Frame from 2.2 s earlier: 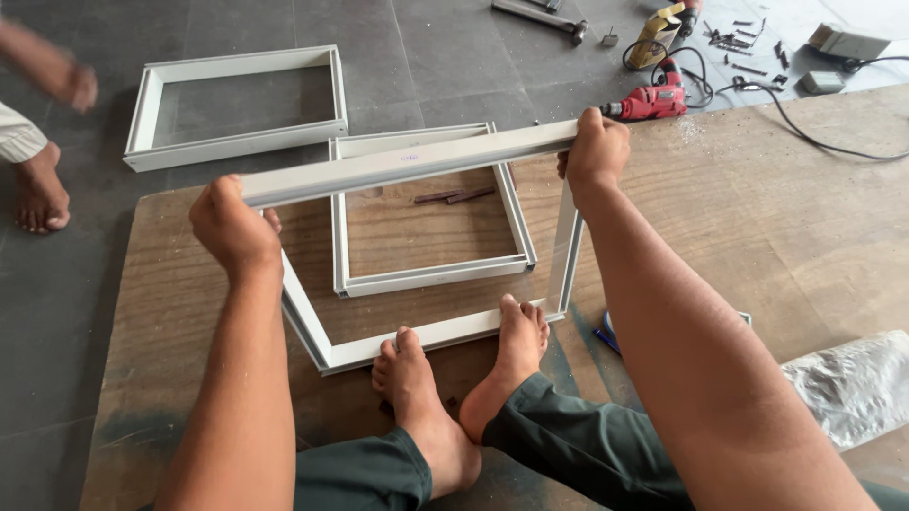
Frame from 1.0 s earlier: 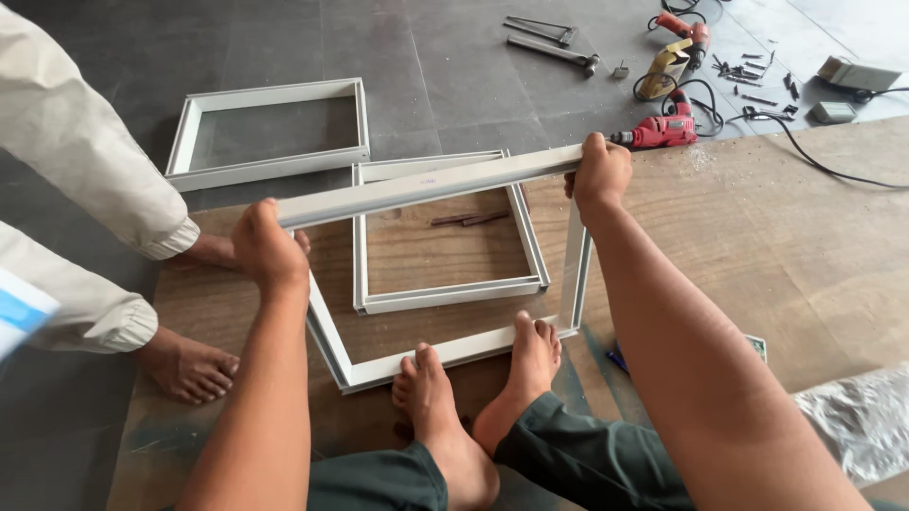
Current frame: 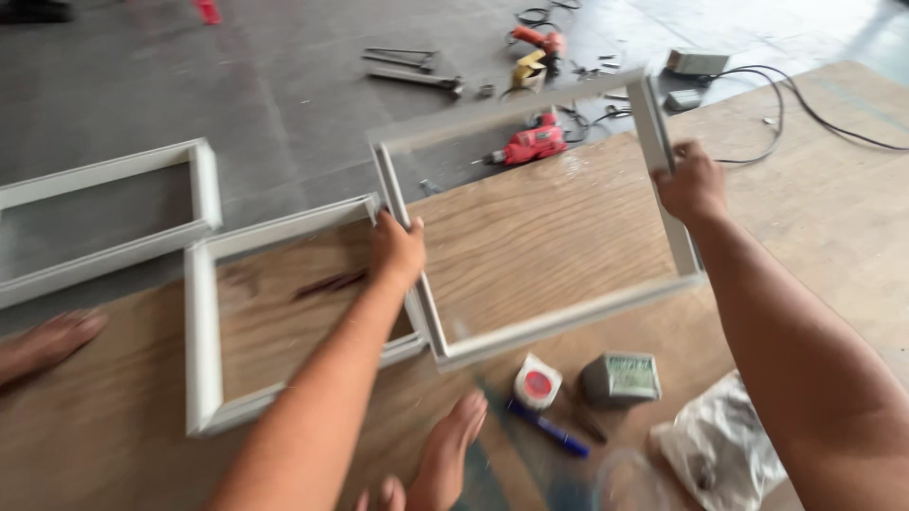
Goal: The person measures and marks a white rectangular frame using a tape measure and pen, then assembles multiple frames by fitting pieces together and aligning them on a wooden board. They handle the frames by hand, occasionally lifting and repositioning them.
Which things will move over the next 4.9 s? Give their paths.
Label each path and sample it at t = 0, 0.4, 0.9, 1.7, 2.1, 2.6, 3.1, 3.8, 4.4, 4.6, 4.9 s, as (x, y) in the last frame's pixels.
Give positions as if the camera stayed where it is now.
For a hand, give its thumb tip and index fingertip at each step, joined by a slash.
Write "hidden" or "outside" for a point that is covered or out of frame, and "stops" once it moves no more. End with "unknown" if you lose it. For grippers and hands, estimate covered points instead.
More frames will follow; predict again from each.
white rectangular aluminium frame: (540, 220) (561, 261) (568, 256) (520, 215) (353, 335) (291, 371) (292, 349) (292, 330) (292, 335) stops
left hand: (418, 218)/(386, 210) (465, 256)/(446, 252) (452, 241)/(413, 232) (381, 251)/(353, 233) (243, 361)/(244, 365) (105, 300)/(152, 297) (107, 283)/(140, 303) (102, 286)/(139, 300) (101, 295)/(137, 309) stops
right hand: (650, 169)/(673, 148) (657, 239)/(664, 220) (674, 235)/(691, 227) (670, 151)/(651, 153) (534, 150)/(521, 161) (500, 172)/(490, 188) (492, 166)/(483, 186) (478, 163)/(471, 180) stops

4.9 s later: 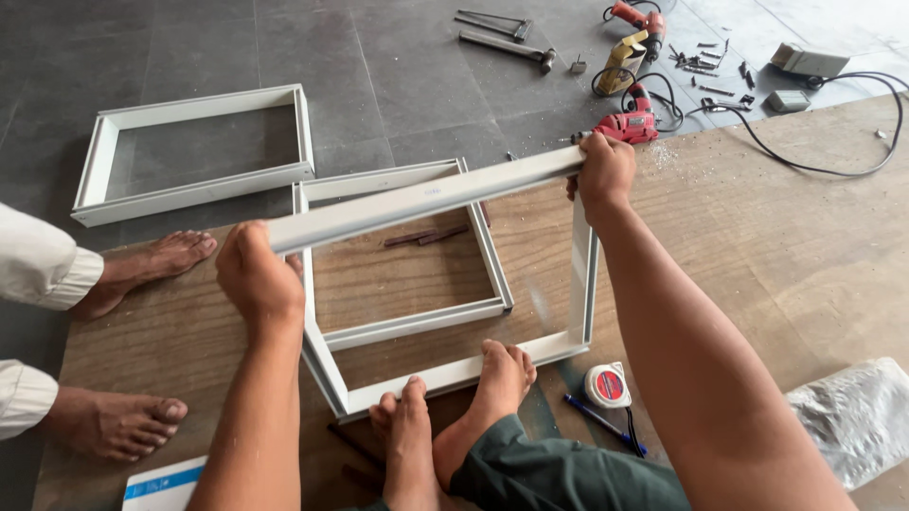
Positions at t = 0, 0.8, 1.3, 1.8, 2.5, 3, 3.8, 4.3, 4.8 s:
white rectangular aluminium frame: (443, 281) (448, 285) (438, 279) (626, 192) (747, 225) stops
white square aluminium frame: (401, 253) (401, 253) (401, 253) (401, 253) (401, 253) (401, 253) (401, 253) (504, 231) (529, 226)
long white aluminium frame: (199, 152) (199, 152) (199, 152) (199, 152) (199, 152) (199, 152) (199, 152) (199, 152) (221, 169)
left hand: (255, 223)/(281, 237) (258, 220)/(277, 222) (329, 316)/(303, 304) (522, 214)/(501, 206) (550, 231)/(513, 232) (565, 210)/(549, 198) (232, 322)/(206, 311) (418, 294)/(402, 271) (346, 306)/(326, 270)
right hand: (590, 140)/(577, 156) (613, 152)/(585, 151) (572, 261)/(581, 241) (781, 218)/(799, 199) (785, 255)/(796, 255) (797, 213)/(787, 207) (595, 240)/(614, 211) (334, 217)/(340, 183) (295, 165)/(309, 180)

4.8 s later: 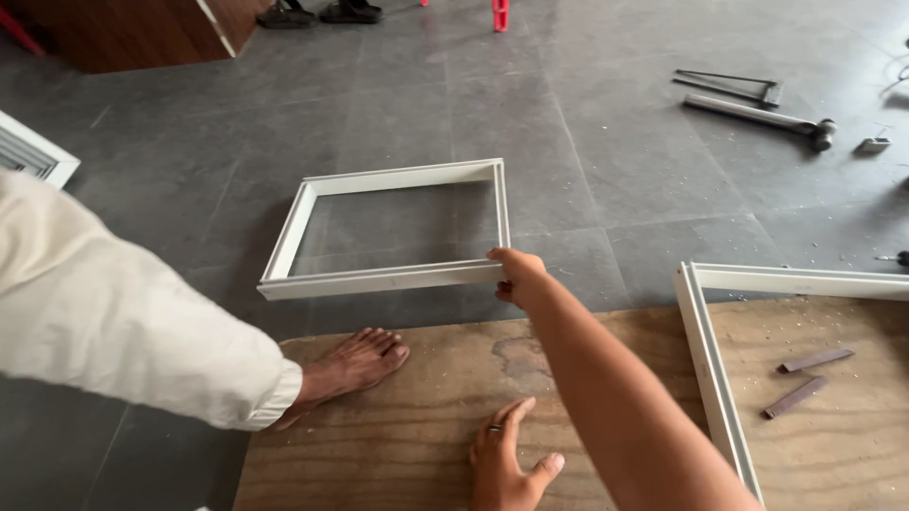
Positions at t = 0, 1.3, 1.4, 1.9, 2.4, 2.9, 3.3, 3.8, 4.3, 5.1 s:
long white aluminium frame: (391, 229) (667, 441) (671, 444) (666, 448) (643, 442) (638, 435) (629, 425) (489, 391) (525, 410) (539, 452)
left hand: (555, 460)/(527, 398) (531, 409)/(550, 398) (527, 392)/(546, 405) (521, 362)/(547, 376) (517, 337)/(538, 360) (484, 336)/(499, 351) (452, 319)/(461, 327) (355, 428)/(333, 396) (386, 439)/(352, 407) (366, 406)/(321, 379)
right hand: (490, 249)/(499, 264) outside outside outside outside outside outside (684, 412)/(696, 429) (694, 431)/(714, 430) (754, 394)/(770, 415)

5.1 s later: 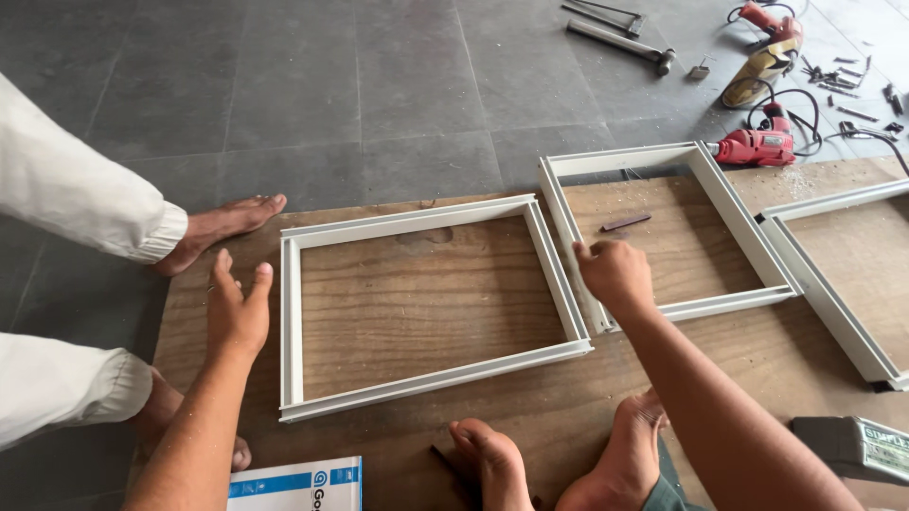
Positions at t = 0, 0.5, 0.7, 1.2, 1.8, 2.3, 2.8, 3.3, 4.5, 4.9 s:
long white aluminium frame: (423, 305) (415, 250) (406, 128) (448, 212) (478, 312) (476, 308) (473, 303) (470, 296) (477, 295) (477, 300)
left hand: (269, 271)/(225, 254) (287, 308)/(267, 319) (359, 286)/(335, 298) (265, 171)/(216, 140) (258, 186)/(282, 204) (256, 197)/(284, 200) (263, 193)/(292, 204) (266, 183)/(289, 199) stops
right hand: (575, 245)/(589, 263) (579, 240)/(605, 222) (486, 252)/(524, 216) (612, 236)/(600, 186) (605, 276)/(602, 227) (676, 205)/(656, 212) (687, 208)/(663, 217) (596, 346)/(599, 349) (700, 253)/(659, 254) (679, 202)/(664, 217)

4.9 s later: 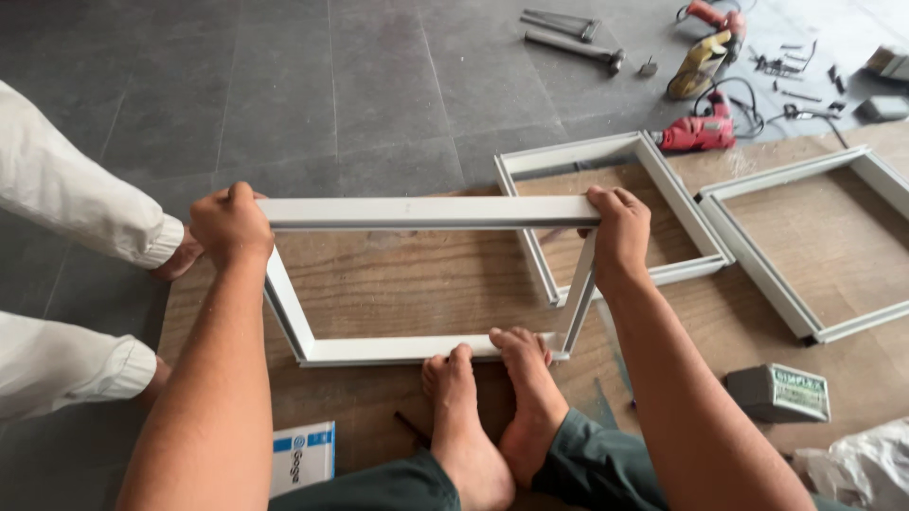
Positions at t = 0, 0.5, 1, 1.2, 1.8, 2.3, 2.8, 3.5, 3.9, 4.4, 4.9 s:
long white aluminium frame: (429, 281) (434, 279) (421, 261) (382, 243) (397, 286) (391, 292) (405, 200) (461, 209) (455, 224) (460, 207) (464, 207)
left hand: (241, 191)/(263, 200) (242, 190)/(268, 202) (289, 276)/(253, 263) (260, 273)/(235, 265) (250, 273)/(222, 275) (269, 285)/(238, 286) (276, 269)/(256, 262) (383, 278)/(359, 256) (387, 278)/(388, 278) (393, 300)/(388, 307) (392, 304)/(388, 313)
right hand: (594, 184)/(584, 198) (594, 188)/(584, 202) (548, 242)/(568, 229) (510, 218)/(527, 205) (499, 221)/(520, 215) (503, 297)/(528, 287) (550, 189)/(565, 172) (553, 80)/(547, 42) (597, 42)/(596, 54) (582, 12)/(574, 47) (562, 19)/(559, 48)

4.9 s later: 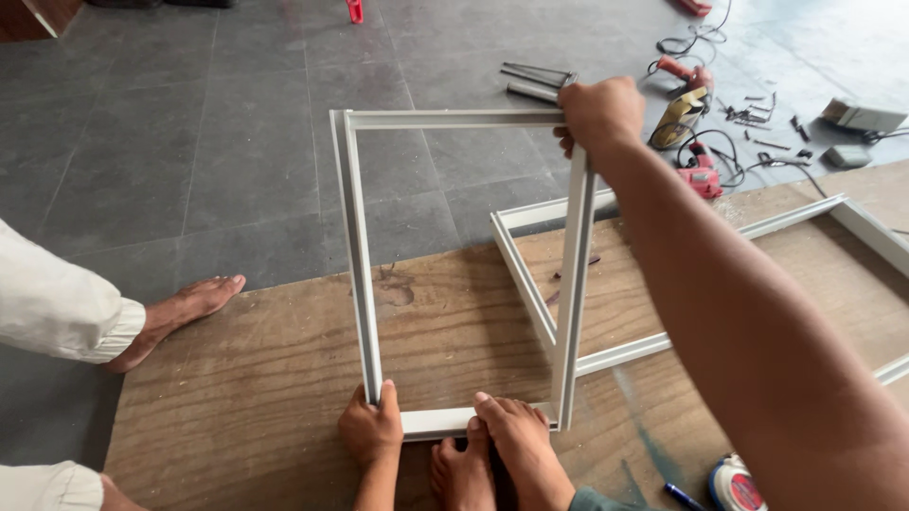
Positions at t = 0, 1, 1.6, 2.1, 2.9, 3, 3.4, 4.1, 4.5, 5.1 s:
long white aluminium frame: (464, 273) (538, 309) (546, 332) (542, 321) (510, 337) (513, 338) stops
left hand: (388, 381)/(382, 389) (377, 253)/(385, 268) (406, 254)/(419, 273) (382, 261)/(395, 277) (361, 263)/(372, 283) (359, 267)/(368, 287) (359, 262)/(375, 282) (360, 267)/(377, 291) (362, 265)/(380, 288) (362, 256)/(378, 277)
right hand: (570, 89)/(567, 117) (737, 341)/(716, 341) (709, 376)/(692, 372) (735, 344)/(698, 362) (652, 339)/(658, 347) (652, 339)/(657, 347) (656, 328)/(658, 338) (665, 207)/(661, 223) (672, 208)/(659, 227) (681, 217)/(666, 230)

